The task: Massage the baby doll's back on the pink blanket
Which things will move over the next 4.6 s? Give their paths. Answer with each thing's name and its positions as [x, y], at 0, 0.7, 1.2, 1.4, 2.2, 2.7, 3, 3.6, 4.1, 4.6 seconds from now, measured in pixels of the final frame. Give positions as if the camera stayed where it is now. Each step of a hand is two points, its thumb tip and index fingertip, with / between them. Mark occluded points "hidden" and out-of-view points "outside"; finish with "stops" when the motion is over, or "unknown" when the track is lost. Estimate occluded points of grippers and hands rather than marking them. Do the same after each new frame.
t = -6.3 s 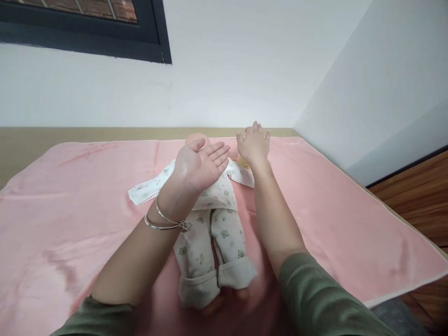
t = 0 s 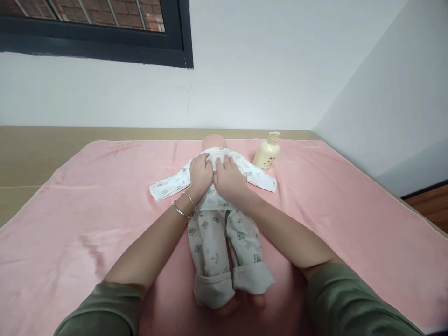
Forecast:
left hand: [207, 159]/[211, 154] [209, 160]/[214, 155] [215, 160]/[212, 157] [219, 167]/[219, 163] [213, 161]/[215, 162] [217, 166]/[218, 163] [213, 160]/[210, 160] [214, 160]/[210, 157] [216, 166]/[220, 164] [211, 160]/[211, 157]
right hand: [216, 170]/[218, 157] [214, 166]/[210, 155] [219, 167]/[218, 162] [223, 157]/[226, 154] [221, 163]/[223, 158] [223, 156]/[222, 155] [219, 168]/[216, 160] [220, 157]/[222, 156] stops

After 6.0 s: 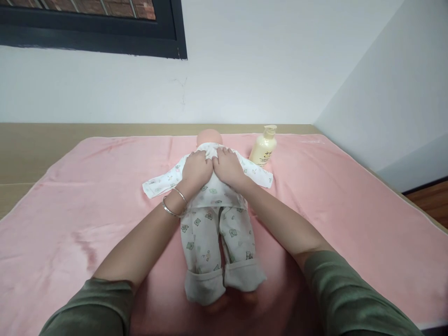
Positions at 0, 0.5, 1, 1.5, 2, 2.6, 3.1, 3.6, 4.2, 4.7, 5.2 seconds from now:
left hand: [206, 159]/[209, 161] [213, 163]/[213, 158] [203, 155]/[206, 155] [204, 154]/[204, 150] [204, 154]/[205, 152] [209, 161]/[210, 161] [207, 156]/[204, 157] [205, 156]/[205, 154] [207, 158]/[209, 161] [209, 160]/[208, 162] [205, 155]/[203, 156]
right hand: [214, 157]/[216, 151] [217, 151]/[215, 151] [209, 162]/[208, 154] [212, 154]/[214, 146] [213, 154]/[214, 146] [214, 154]/[215, 154] [214, 155]/[215, 154] [213, 163]/[212, 162] [214, 156]/[216, 155] [215, 152]/[217, 150] [212, 157]/[211, 151]

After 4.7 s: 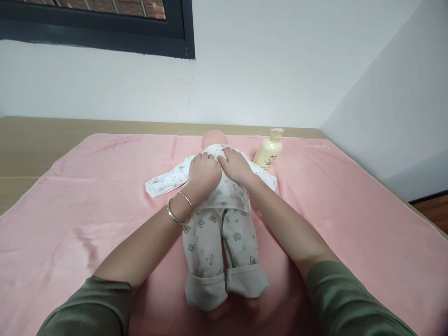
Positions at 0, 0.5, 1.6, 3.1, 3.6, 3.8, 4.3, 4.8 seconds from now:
left hand: [214, 161]/[213, 163] [210, 156]/[208, 157] [207, 154]/[209, 154] [206, 154]/[210, 157] [205, 155]/[210, 155] [209, 157]/[210, 158] [208, 157]/[212, 158] [210, 156]/[211, 152]
right hand: [220, 154]/[222, 151] [217, 159]/[215, 152] [215, 162]/[219, 149] [214, 163]/[215, 153] [214, 167]/[216, 153] [216, 162]/[216, 151] [213, 166]/[218, 153] [220, 154]/[222, 148]

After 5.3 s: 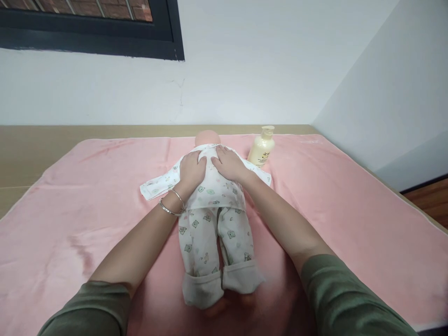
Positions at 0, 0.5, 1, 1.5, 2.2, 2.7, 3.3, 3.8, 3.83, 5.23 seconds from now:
left hand: [203, 156]/[204, 153] [203, 156]/[205, 154] [203, 155]/[204, 152] [210, 168]/[210, 162] [208, 163]/[207, 157] [202, 156]/[203, 157] [207, 159]/[206, 153] [205, 157]/[203, 151] stops
right hand: [213, 156]/[215, 147] [212, 157]/[215, 146] [211, 157]/[214, 148] [214, 156]/[215, 149] [214, 155]/[214, 153] [213, 163]/[211, 165] [212, 159]/[213, 153] [212, 156]/[214, 149] [212, 157]/[214, 149] [216, 153]/[215, 143]

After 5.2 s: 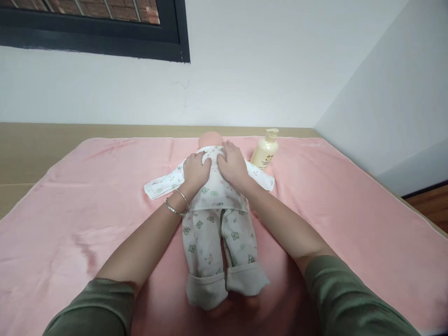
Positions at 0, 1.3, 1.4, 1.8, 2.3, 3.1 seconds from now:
left hand: [207, 157]/[205, 152] [217, 159]/[218, 155] [221, 159]/[222, 155] [257, 108]/[259, 112] [252, 118]/[262, 121] [207, 121]/[224, 115]
right hand: [220, 154]/[219, 144] [230, 146]/[222, 139] [244, 136]/[235, 125] [269, 119]/[274, 108] [266, 124]/[263, 124] [258, 134]/[271, 118]

